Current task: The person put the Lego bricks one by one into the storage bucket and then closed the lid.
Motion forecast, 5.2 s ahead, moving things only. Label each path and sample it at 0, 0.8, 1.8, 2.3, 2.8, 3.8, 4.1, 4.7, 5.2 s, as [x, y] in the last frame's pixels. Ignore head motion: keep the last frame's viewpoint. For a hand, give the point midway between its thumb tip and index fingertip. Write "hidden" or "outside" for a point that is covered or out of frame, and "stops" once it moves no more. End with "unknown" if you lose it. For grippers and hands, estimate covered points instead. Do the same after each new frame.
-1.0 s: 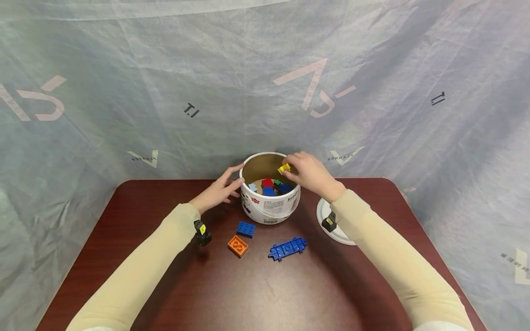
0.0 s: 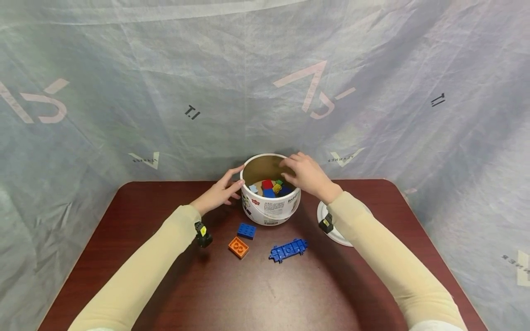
orange brick: [238, 247] [238, 247] [238, 247] [238, 247] [238, 247] [239, 246] [246, 245] [262, 233] [272, 198]
right hand: [282, 171] [273, 192] [260, 225] [253, 240] [246, 248] [247, 250] [254, 249] [269, 236] [280, 203]

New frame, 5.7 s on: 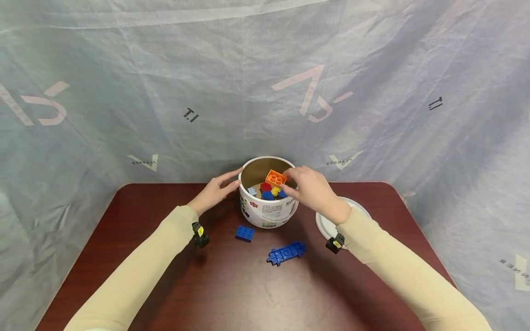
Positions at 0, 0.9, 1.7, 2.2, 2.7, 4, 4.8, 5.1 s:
orange brick: [276, 179] [271, 171] [262, 176] [260, 177] [257, 188] stops
right hand: [283, 184] [277, 173] [269, 180] [266, 180] [267, 178] [274, 193] [258, 215] [253, 224]

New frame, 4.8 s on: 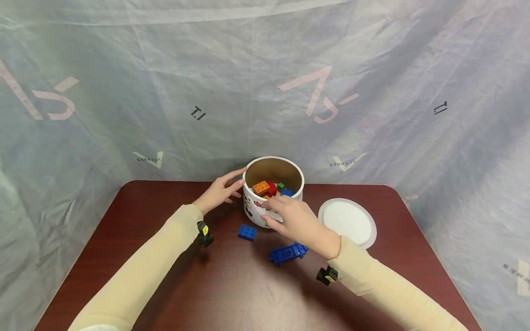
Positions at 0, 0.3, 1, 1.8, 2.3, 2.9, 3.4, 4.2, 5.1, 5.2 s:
blue rectangular brick: [248, 233] [248, 233] [248, 233] [247, 232] [247, 232] [254, 235] [266, 230] [284, 186] [277, 188] [274, 196]
right hand: [263, 214] [258, 223] [255, 233] [256, 234] [253, 235] [259, 237] [271, 231] [289, 188] [282, 178] [283, 177]

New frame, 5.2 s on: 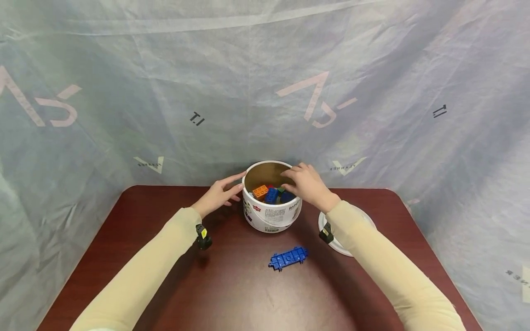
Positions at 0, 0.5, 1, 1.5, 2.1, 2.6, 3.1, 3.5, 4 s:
long blue Lego chassis piece: [288, 257] [288, 257] [288, 257] [288, 257] [281, 258] [281, 258] [279, 259] [275, 237] [266, 192]
right hand: [282, 181] [292, 180] [299, 201] [299, 234] [295, 258] [293, 258] [294, 258] [297, 238] [292, 198]

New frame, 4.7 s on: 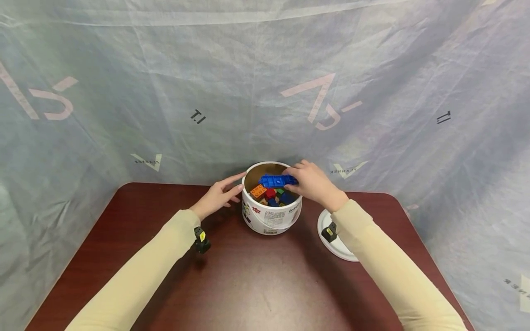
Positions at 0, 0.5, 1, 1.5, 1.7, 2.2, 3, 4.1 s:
long blue Lego chassis piece: [278, 181] [275, 188] [275, 200] stops
right hand: [286, 183] [283, 188] [279, 190] [289, 188] [294, 189] [308, 196] [321, 218] [314, 226]

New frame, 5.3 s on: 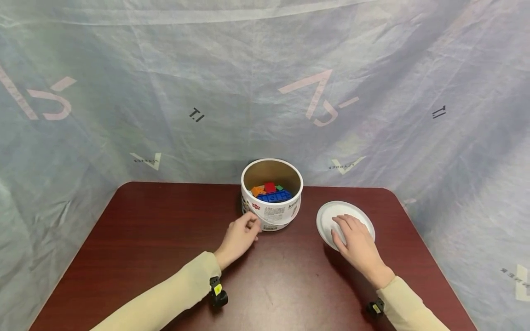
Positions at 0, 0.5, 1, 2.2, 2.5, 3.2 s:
round white bucket lid: [345, 225] [345, 225] [345, 225] [350, 223] [352, 225] [371, 218]
left hand: [261, 224] [289, 241] [315, 230] [319, 222] [320, 225] [336, 220]
right hand: [335, 225] [350, 226] [371, 227] [377, 233] [382, 232] [404, 217]

